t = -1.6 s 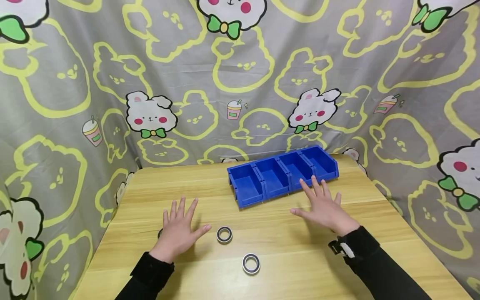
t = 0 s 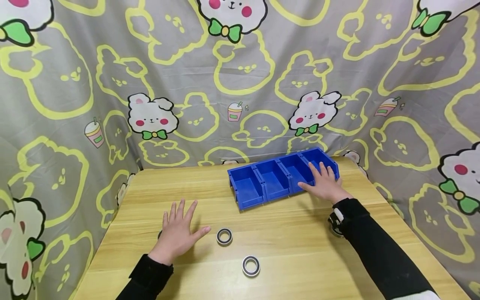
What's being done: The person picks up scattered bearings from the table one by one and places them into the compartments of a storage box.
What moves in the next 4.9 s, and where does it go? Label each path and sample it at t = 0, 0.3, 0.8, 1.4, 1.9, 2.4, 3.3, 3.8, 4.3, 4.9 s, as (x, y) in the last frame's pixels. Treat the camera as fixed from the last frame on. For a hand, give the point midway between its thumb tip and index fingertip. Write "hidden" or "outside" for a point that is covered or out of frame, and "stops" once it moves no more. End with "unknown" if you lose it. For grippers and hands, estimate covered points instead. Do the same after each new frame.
blue four-compartment storage box: (283, 178) (283, 178) (283, 178) (283, 178) (283, 178) (284, 179) (281, 178) (278, 182) (271, 189) (262, 197)
right hand: (310, 173) (309, 171) (309, 166) (311, 163) (312, 162) (312, 166) (312, 169) (310, 174) (305, 183) (297, 192)

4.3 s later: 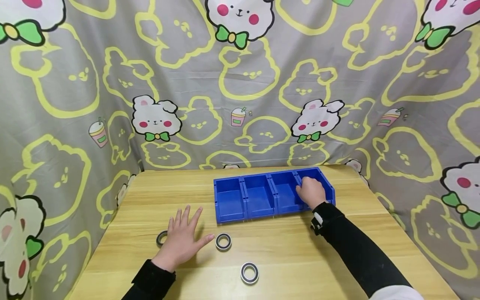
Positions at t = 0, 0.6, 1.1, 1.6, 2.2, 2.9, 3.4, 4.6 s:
blue four-compartment storage box: (272, 194) (264, 203) (259, 207) (257, 210) stops
right hand: (306, 189) (299, 198) (294, 204) (293, 207) stops

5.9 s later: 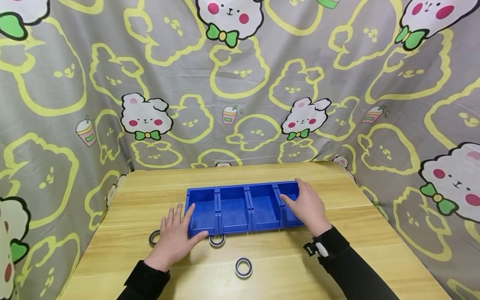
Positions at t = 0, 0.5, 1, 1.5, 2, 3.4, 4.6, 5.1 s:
black and silver ring bearing: (328, 229) (328, 229) (328, 229) (328, 229) (326, 228) (326, 227) (316, 200) (303, 194)
left hand: (205, 218) (201, 219) (198, 219) (195, 218) (193, 218) unknown
right hand: (295, 188) (315, 193) (325, 204) (327, 223) (326, 229) (328, 230) (318, 201) (305, 196)

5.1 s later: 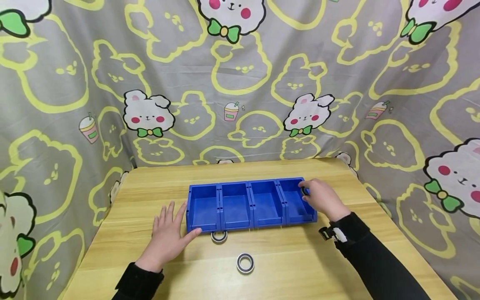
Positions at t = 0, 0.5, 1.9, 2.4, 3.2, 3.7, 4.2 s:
black and silver ring bearing: (305, 191) (297, 191) (289, 199) (290, 199) (292, 201) stops
right hand: (307, 193) (300, 193) (293, 201) (292, 202) (294, 203) (298, 200) (290, 203)

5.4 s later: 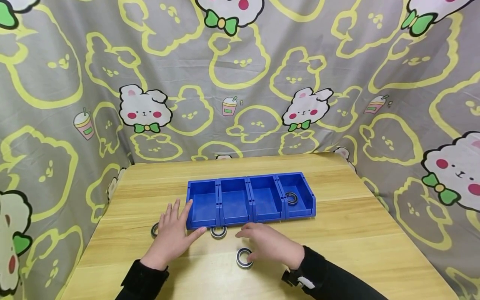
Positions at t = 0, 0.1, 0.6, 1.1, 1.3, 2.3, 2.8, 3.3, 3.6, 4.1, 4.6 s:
black and silver ring bearing: (245, 257) (245, 257) (244, 259) (242, 260) (242, 260) (243, 259) (249, 244) (258, 221) (265, 207) (268, 194) (264, 195)
right hand: (246, 250) (244, 253) (243, 265) (244, 266) (244, 267) (245, 265) (251, 250) (258, 226) (265, 213) (268, 200) (265, 200)

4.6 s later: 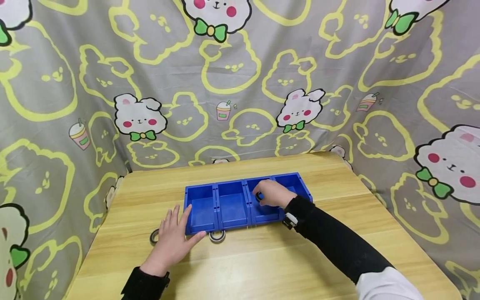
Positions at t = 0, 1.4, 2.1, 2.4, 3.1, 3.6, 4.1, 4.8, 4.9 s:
right hand: (261, 202) (260, 207) (260, 202) (262, 204) (263, 211) (267, 218) (270, 226) (270, 230) (270, 230)

